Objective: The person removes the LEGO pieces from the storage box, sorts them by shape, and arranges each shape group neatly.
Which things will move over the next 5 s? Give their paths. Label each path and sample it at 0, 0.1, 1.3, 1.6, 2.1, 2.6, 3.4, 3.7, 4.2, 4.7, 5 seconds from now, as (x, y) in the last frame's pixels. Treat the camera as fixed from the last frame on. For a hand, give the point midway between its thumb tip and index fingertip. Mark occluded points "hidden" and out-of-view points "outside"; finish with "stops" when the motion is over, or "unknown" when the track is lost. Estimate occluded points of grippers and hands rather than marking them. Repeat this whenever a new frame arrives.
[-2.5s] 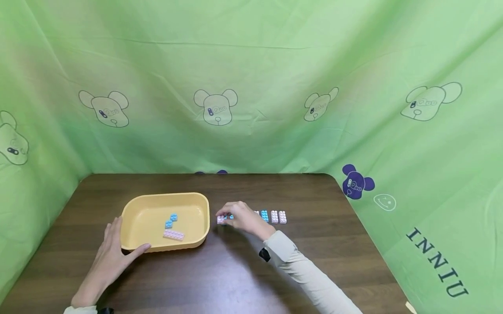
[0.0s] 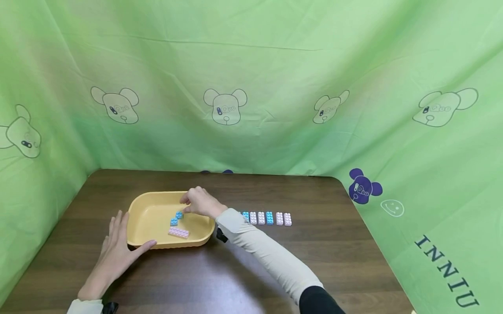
small square blue LEGO brick: (179, 215) (179, 215) (179, 213) (185, 213) (194, 212) (208, 213) (236, 223) (239, 228) stops
right hand: (195, 207) (194, 209) (193, 212) (198, 212) (205, 212) (219, 213) (249, 224) (252, 228) (251, 230) (249, 223) (241, 210)

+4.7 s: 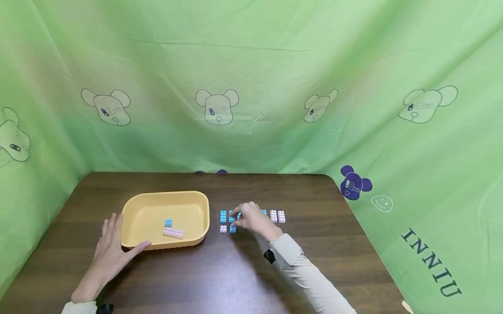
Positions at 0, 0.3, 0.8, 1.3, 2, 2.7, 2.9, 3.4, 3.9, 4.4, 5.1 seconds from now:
small square blue LEGO brick: (168, 222) (168, 222) (168, 222) (168, 222) (168, 222) (167, 220) (172, 215) (204, 211) (235, 219) (243, 228) (243, 229)
right hand: (244, 221) (236, 209) (210, 202) (188, 206) (182, 221) (181, 220) (187, 215) (217, 212) (249, 219) (257, 228) (256, 225)

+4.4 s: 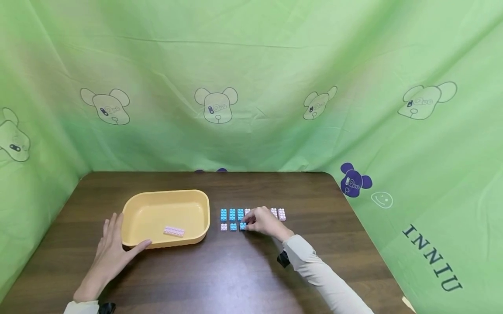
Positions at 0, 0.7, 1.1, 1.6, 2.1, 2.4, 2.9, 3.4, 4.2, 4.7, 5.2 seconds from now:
long pink LEGO brick: (174, 231) (174, 231) (174, 231) (174, 231) (174, 231) (174, 231) (174, 232) (175, 231) (197, 216) (218, 221) (230, 233)
right hand: (257, 226) (256, 223) (237, 207) (206, 203) (188, 224) (187, 231) (189, 234) (190, 231) (211, 218) (231, 222) (243, 234)

